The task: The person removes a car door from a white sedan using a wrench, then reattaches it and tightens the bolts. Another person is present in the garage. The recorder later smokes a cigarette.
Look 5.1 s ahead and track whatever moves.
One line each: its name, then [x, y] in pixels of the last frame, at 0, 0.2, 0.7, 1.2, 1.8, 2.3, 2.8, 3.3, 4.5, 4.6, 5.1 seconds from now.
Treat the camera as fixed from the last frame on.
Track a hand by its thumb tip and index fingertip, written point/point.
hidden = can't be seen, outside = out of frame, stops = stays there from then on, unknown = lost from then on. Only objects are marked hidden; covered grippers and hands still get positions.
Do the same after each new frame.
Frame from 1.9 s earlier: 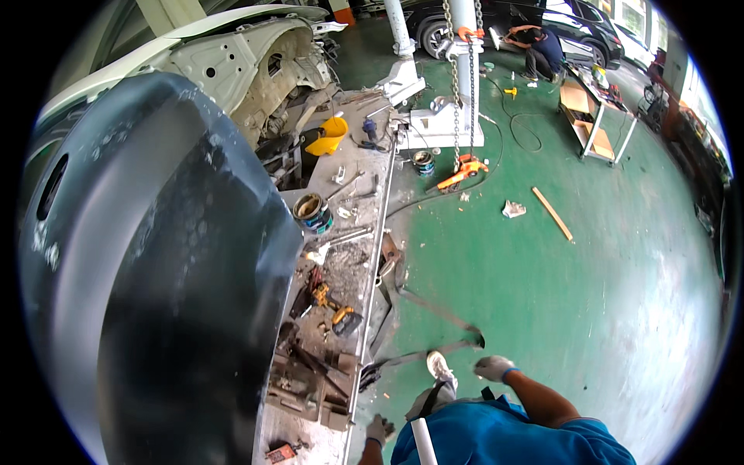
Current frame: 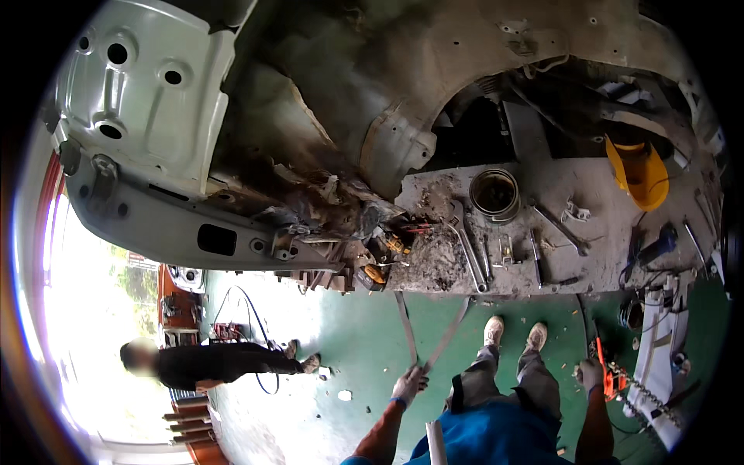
white work glove with blue cuff: hidden hidden hidden hidden hidden hidden hidden hidden [206, 316] [205, 316] [187, 308]
left hand: [419, 367]/[425, 372] [431, 392]/[436, 398] [430, 379]/[438, 383] [428, 381]/[436, 386] [428, 386]/[435, 390] [428, 423]/[436, 424] [406, 445]/[416, 444] [364, 432]/[372, 433] [204, 322]/[208, 319] [201, 320]/[206, 318] [182, 316]/[185, 311]
right hand: [581, 364]/[582, 365] [591, 333]/[590, 334] [577, 355]/[576, 358] [579, 342]/[578, 342] [574, 344]/[573, 348] [552, 344]/[553, 347] [476, 356]/[479, 357] [434, 356]/[442, 358] [197, 317]/[196, 317] [196, 315]/[195, 316] [184, 313]/[185, 316]

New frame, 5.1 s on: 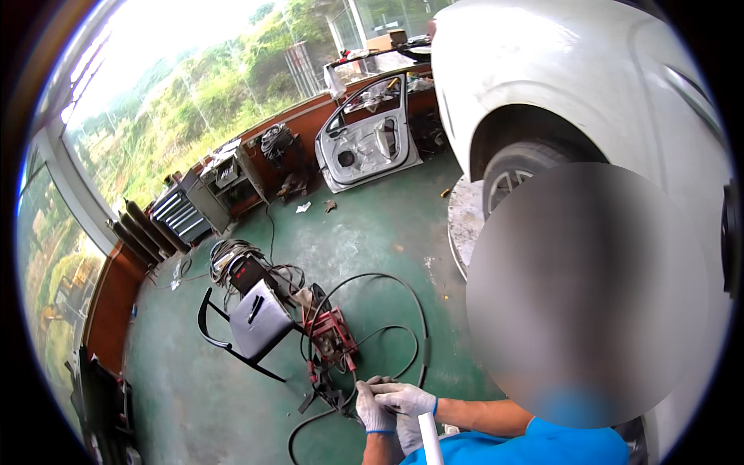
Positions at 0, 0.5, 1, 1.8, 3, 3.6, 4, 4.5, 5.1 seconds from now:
yellow-orange cigarette lighter: hidden hidden hidden hidden hidden [403, 70] [402, 59] [408, 55] [416, 54]
white work glove with blue cuff: [405, 399] [319, 283] [339, 253] [350, 198] [375, 147] [391, 122] hidden hidden hidden
left hand: [356, 382]/[378, 378] [303, 257]/[312, 264] [338, 240]/[339, 250] [346, 191]/[348, 197] [377, 144]/[376, 149] [390, 118]/[390, 123] [386, 138]/[384, 142] [393, 126]/[393, 131] [397, 123]/[396, 124]
right hand: [379, 399]/[367, 390] [429, 292]/[430, 294] [418, 233]/[424, 239] [402, 178]/[407, 183] [429, 121]/[428, 124] [405, 67]/[402, 72] [404, 57]/[400, 60] [410, 54]/[406, 57] [417, 53]/[413, 56]

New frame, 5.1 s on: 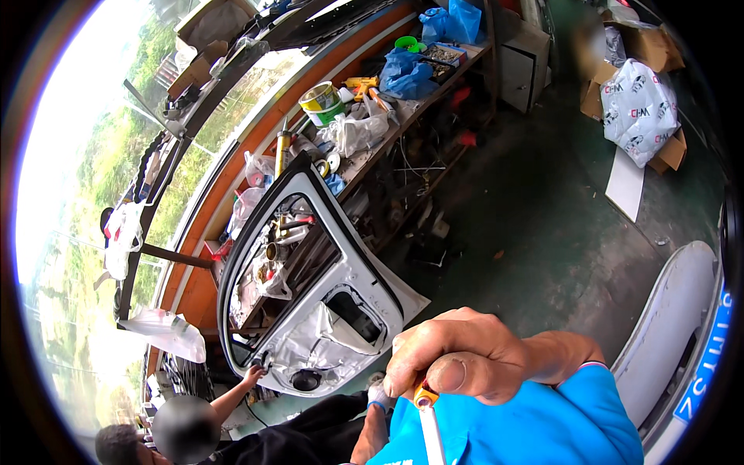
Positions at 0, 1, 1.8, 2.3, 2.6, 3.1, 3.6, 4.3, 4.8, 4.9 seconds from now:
white work glove with blue cuff: hidden [404, 364] [455, 327] [459, 311] [452, 302] [464, 259] [458, 196] [447, 213] [449, 225] [443, 221]
left hand: [387, 375]/[388, 384] [390, 343]/[398, 349] [414, 323]/[417, 326] [453, 319]/[450, 319] [454, 309]/[450, 306] [472, 283]/[466, 284] [463, 219]/[460, 221] [457, 216]/[455, 219] [459, 227]/[456, 225] [453, 223]/[451, 222]
right hand: [439, 380]/[388, 382] [521, 341]/[518, 335] [478, 321]/[467, 322] [466, 314]/[465, 313] [470, 322]/[463, 313] [472, 239]/[451, 246] [456, 181]/[447, 189] [444, 213]/[440, 219] [440, 228]/[437, 230] [436, 223]/[431, 228]

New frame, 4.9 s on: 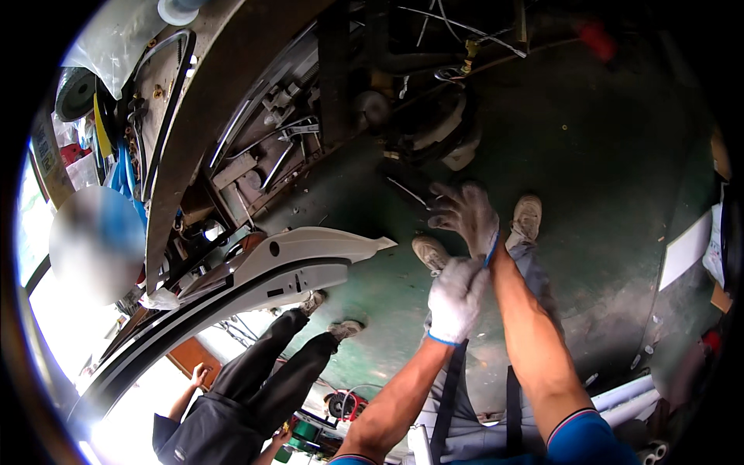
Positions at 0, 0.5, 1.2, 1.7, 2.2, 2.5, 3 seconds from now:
flat steel pry bar with hooked end: hidden hidden hidden [284, 304] [466, 452] [403, 414] [339, 416]
left hand: [484, 272]/[482, 261] [382, 191]/[376, 183] [284, 126]/[284, 139] [315, 382]/[331, 387] outside outside [399, 451]/[404, 446]
right hand: [452, 195]/[438, 186] [479, 241]/[472, 235] [473, 231]/[474, 221] [503, 328]/[513, 271] [535, 393]/[533, 374] [436, 429]/[437, 415] [350, 419]/[350, 412]

